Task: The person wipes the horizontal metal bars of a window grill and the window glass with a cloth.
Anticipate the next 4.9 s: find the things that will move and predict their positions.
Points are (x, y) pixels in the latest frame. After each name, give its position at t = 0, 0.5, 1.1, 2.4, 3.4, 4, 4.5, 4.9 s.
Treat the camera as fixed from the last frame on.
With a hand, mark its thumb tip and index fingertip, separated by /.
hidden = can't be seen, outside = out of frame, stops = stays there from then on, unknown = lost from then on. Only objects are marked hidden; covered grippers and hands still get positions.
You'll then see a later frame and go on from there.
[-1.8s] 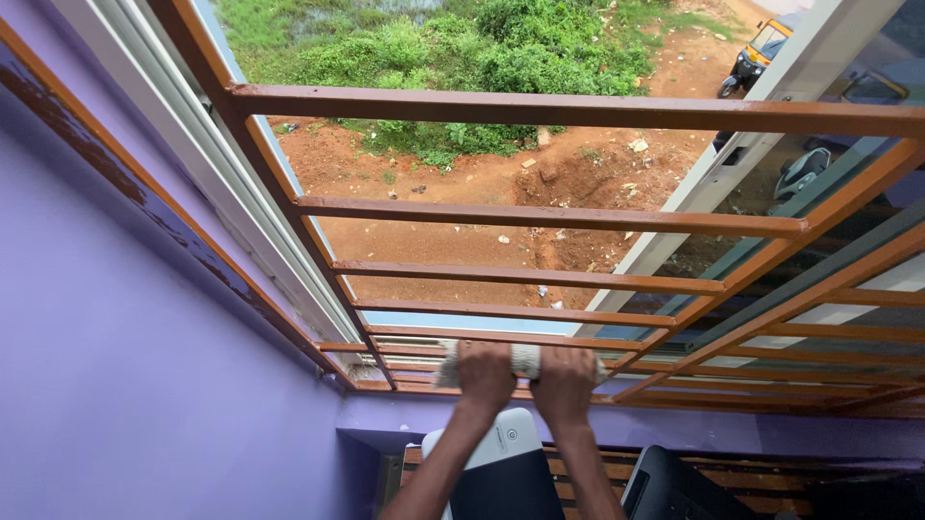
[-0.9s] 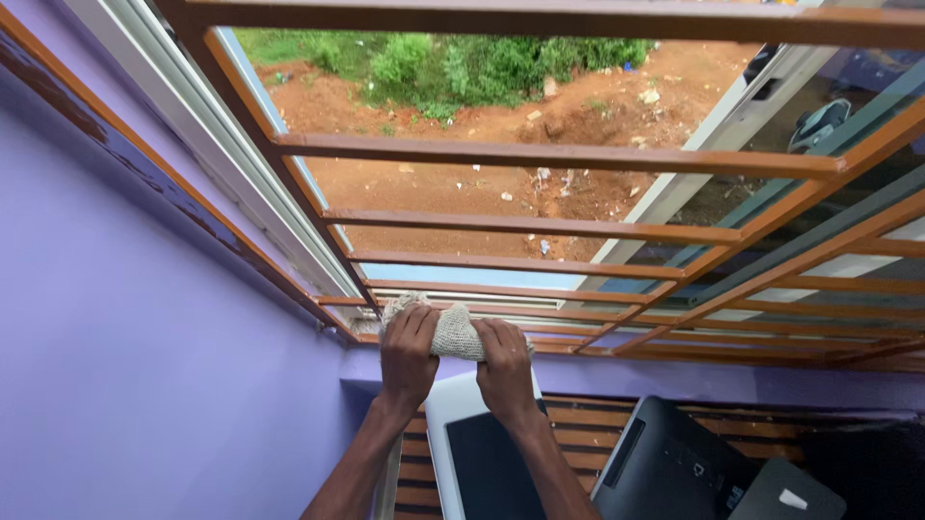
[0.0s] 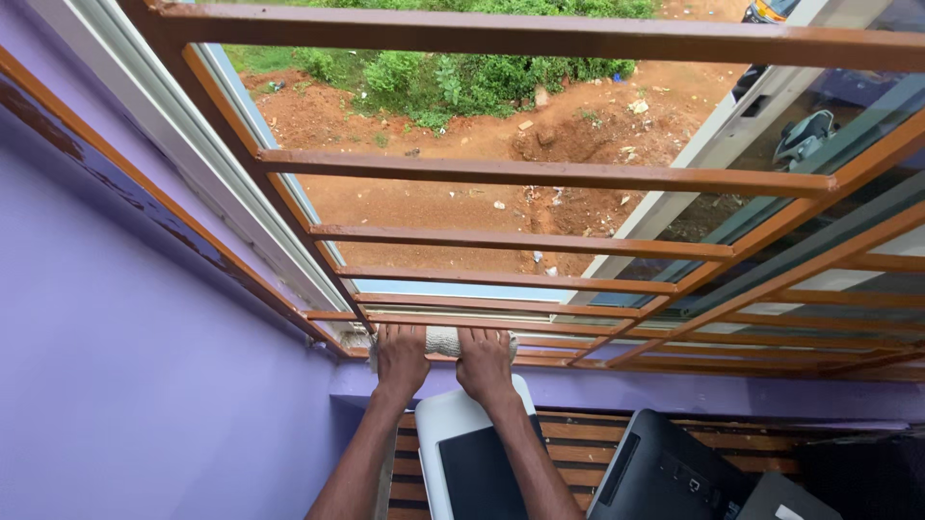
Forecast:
white knitted cleaning cloth: (442, 342) (482, 348) (520, 348) (519, 344) (445, 347) (520, 347) (470, 340) (448, 360)
left hand: (416, 348)/(420, 332) (461, 348)/(462, 343) (495, 352)/(495, 347) (497, 350)/(496, 349) (428, 347)/(424, 341) (497, 352)/(497, 345) (448, 344)/(446, 342) (426, 367)/(432, 347)
right hand: (466, 358)/(460, 330) (501, 353)/(501, 344) (542, 356)/(542, 348) (541, 351)/(540, 342) (464, 360)/(464, 344) (540, 360)/(542, 350) (491, 357)/(494, 338) (476, 369)/(463, 345)

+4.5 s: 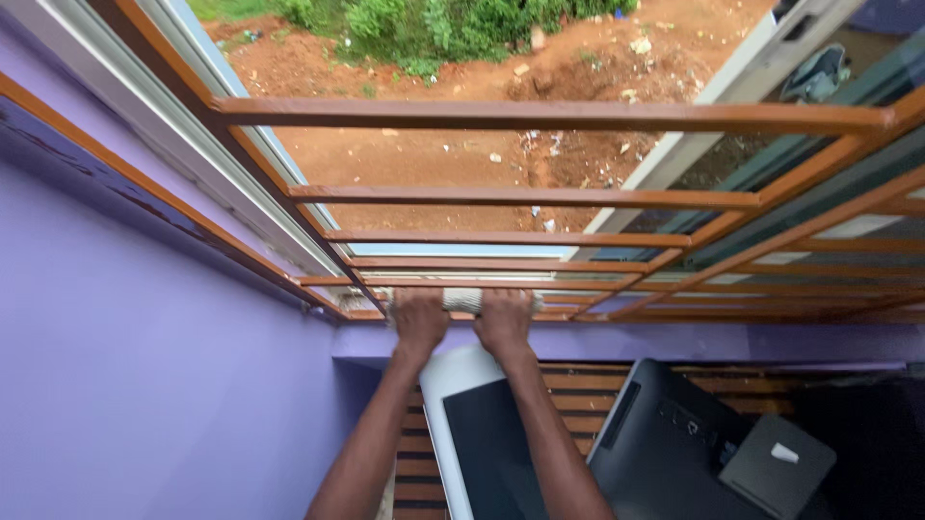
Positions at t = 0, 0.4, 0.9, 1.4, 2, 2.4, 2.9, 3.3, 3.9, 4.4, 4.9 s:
white knitted cleaning cloth: (462, 300) (440, 321) (436, 314) (476, 312) (513, 312) (516, 305) (509, 309) (435, 315) (514, 310) (449, 307) (517, 302)
left hand: (440, 305)/(438, 304) (418, 330)/(423, 309) (414, 318)/(415, 309) (458, 323)/(456, 300) (499, 317)/(497, 296) (506, 314)/(498, 290) (492, 324)/(488, 303) (420, 322)/(419, 307) (495, 317)/(493, 294) (426, 316)/(423, 307) (505, 314)/(497, 287)
right hand: (483, 316)/(486, 298) (468, 329)/(454, 306) (459, 318)/(447, 295) (495, 318)/(489, 301) (529, 318)/(528, 306) (531, 320)/(532, 286) (521, 324)/(526, 296) (454, 323)/(455, 298) (527, 318)/(528, 291) (470, 312)/(471, 289) (535, 311)/(535, 286)

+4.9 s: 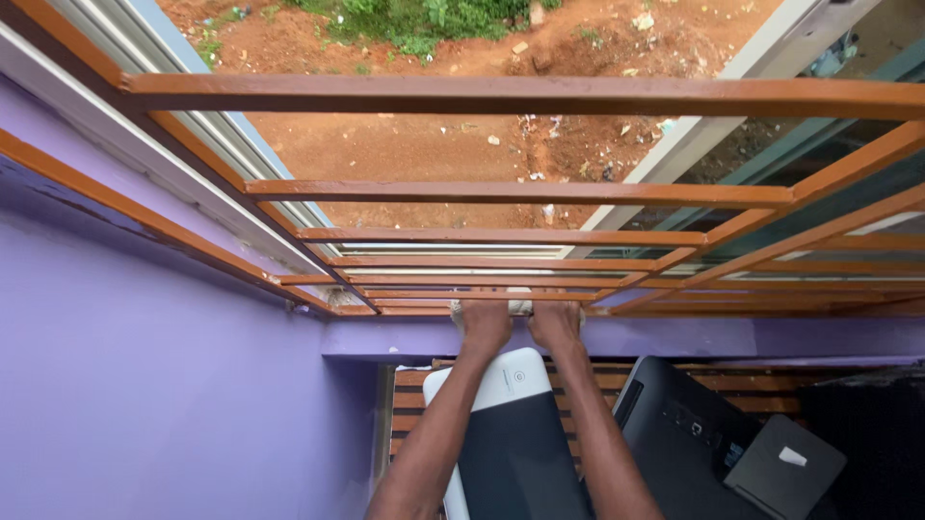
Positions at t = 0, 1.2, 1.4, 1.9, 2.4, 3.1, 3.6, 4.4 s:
white knitted cleaning cloth: (517, 305) (499, 476) (503, 513) outside outside outside (677, 508) outside
left hand: (505, 317)/(497, 289) (469, 500)/(478, 447) outside/(481, 488) outside outside outside (646, 519)/(654, 473) outside
right hand: (537, 315)/(537, 289) (533, 501)/(520, 465) outside/(524, 510) outside outside outside outside/(705, 502) outside

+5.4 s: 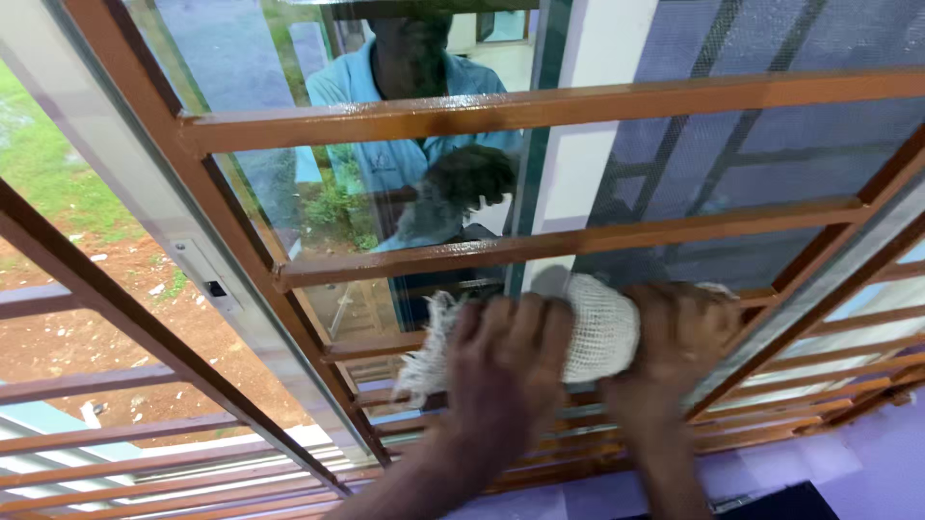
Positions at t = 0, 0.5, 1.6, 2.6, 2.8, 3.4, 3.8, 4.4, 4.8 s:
white knitted cleaning cloth: (585, 332) (493, 335) (515, 325) (447, 326) (470, 326) (632, 336) (477, 390) (459, 390) (456, 380)
left hand: (545, 345)/(561, 310) (467, 370)/(447, 311) (466, 358)/(468, 304) (447, 368)/(418, 310) (450, 351)/(428, 297) (579, 380)/(602, 314) (429, 400)/(446, 357) (424, 434)/(418, 391) (439, 422)/(422, 364)
right hand: (586, 319)/(624, 294) (527, 318)/(543, 294) (545, 315)/(560, 293) (451, 323)/(474, 299) (481, 333)/(507, 293) (670, 344)/(676, 299) (529, 402)/(513, 354) (495, 422)/(487, 364) (496, 412)/(486, 359)

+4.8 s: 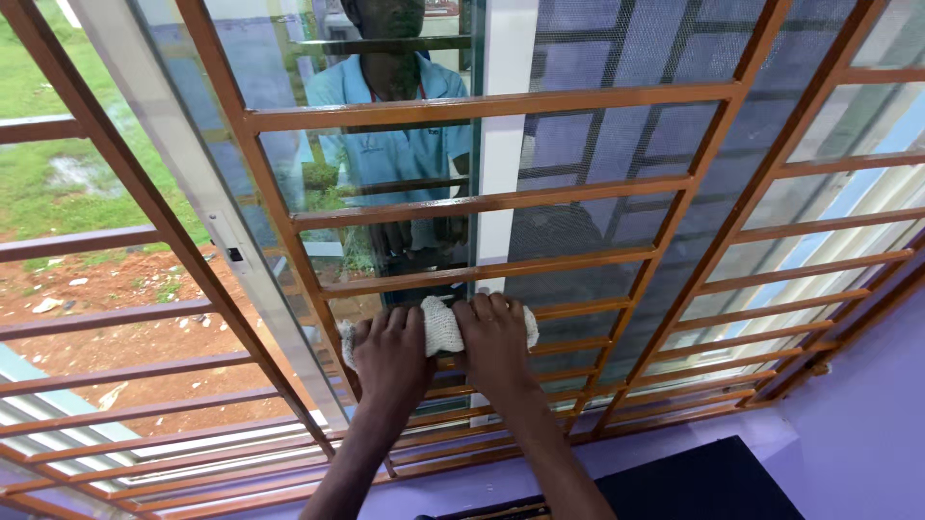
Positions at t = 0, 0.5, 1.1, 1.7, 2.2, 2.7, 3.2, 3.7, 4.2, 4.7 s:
white knitted cleaning cloth: (439, 328) (565, 308) (425, 326) (425, 327) (542, 317) (449, 322) (487, 319) (503, 318) (416, 359) (423, 365)
left hand: (428, 359)/(416, 317) (563, 336)/(547, 298) (421, 351)/(404, 313) (415, 351)/(407, 319) (517, 332)/(513, 303) (431, 349)/(426, 311) (462, 341)/(455, 309) (475, 339)/(476, 309) (401, 377)/(393, 339) (397, 384)/(400, 337)
right hand: (468, 351)/(459, 312) (571, 332)/(581, 295) (446, 330)/(448, 306) (439, 332)/(439, 307) (558, 319)/(568, 310) (467, 340)/(476, 301) (509, 317)/(514, 307) (513, 317)/(529, 304) (430, 362)/(430, 327) (448, 381)/(437, 335)

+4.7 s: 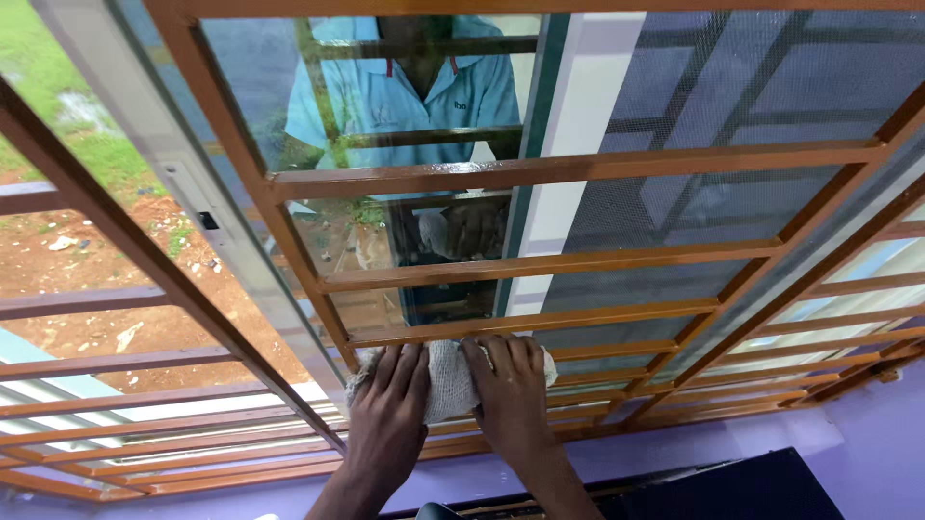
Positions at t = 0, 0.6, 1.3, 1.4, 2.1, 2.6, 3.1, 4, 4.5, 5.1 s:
white knitted cleaning cloth: (449, 378) (567, 366) (470, 377) (475, 379) (543, 371) (496, 368) (588, 356) (461, 400) (480, 397) (569, 391)
left hand: (418, 400)/(424, 346) (537, 374)/(539, 336) (451, 397)/(441, 366) (455, 403)/(451, 357) (512, 399)/(515, 353) (464, 393)/(463, 353) (564, 387)/(562, 338) (430, 419)/(437, 377) (454, 420)/(450, 380) (545, 419)/(539, 363)
right hand: (477, 396)/(468, 342) (587, 354)/(592, 333) (487, 381)/(494, 348) (495, 394)/(502, 354) (575, 378)/(571, 335) (517, 373)/(529, 345) (608, 355)/(613, 322) (494, 412)/(483, 380) (503, 420)/(499, 373) (590, 389)/(592, 356)

